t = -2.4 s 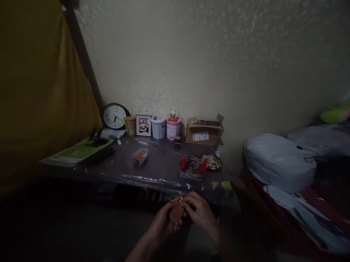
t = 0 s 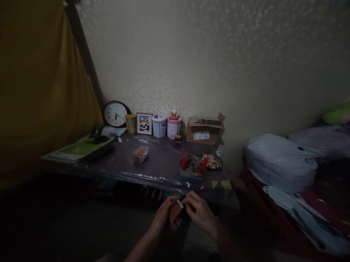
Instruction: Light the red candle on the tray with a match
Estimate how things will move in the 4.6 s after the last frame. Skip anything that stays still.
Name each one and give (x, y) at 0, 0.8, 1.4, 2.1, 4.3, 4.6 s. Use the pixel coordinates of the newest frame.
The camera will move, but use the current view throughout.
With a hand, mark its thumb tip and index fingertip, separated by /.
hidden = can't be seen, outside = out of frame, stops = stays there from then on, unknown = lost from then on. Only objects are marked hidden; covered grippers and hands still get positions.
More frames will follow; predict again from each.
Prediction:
small brown matchbox: (176, 210) (174, 210) (172, 205) (177, 198) (167, 189) (167, 189)
wooden matchstick: (183, 204) (184, 196) (179, 201) (183, 193) hidden (198, 177)
left hand: (175, 202)/(179, 199) (173, 199)/(176, 202) (172, 193)/(172, 201) (175, 198)/(177, 192) (165, 187)/(168, 188) (165, 187)/(166, 189)
right hand: (188, 204)/(182, 206) (187, 195)/(186, 195) (181, 201)/(178, 201) (186, 194)/(184, 193) unknown

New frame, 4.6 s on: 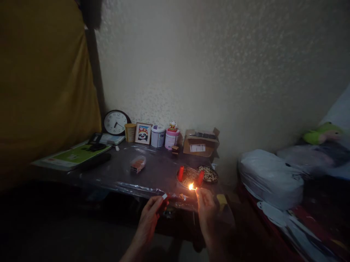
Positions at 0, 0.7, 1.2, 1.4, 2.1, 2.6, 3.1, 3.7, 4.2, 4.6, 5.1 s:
wooden matchstick: (194, 189) (192, 184) (189, 176) (189, 174) (186, 168) stops
right hand: (200, 191)/(197, 193) (196, 187)/(195, 187) (193, 178)/(193, 178) (192, 176)/(192, 176) (189, 169)/(190, 170) (188, 168)/(189, 169) stops

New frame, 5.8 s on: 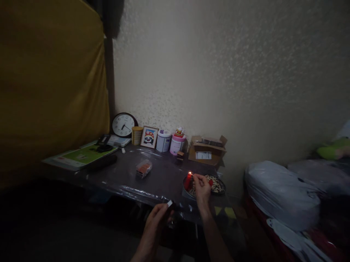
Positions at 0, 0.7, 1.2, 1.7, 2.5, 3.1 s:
small brown matchbox: (170, 205) (170, 206) (170, 207) (171, 208) (170, 209) (181, 223)
wooden matchstick: (192, 175) (193, 175) (224, 173) (232, 191) (224, 184) hidden
left hand: (167, 206)/(168, 208) (167, 205)/(169, 209) (167, 206)/(169, 209) (168, 207)/(171, 210) (166, 207)/(168, 211) (179, 223)/(178, 224)
right hand: (195, 176)/(195, 177) (196, 177)/(196, 177) (228, 177)/(224, 180) (234, 191)/(233, 192) (226, 183)/(227, 185) (185, 225)/(182, 219)

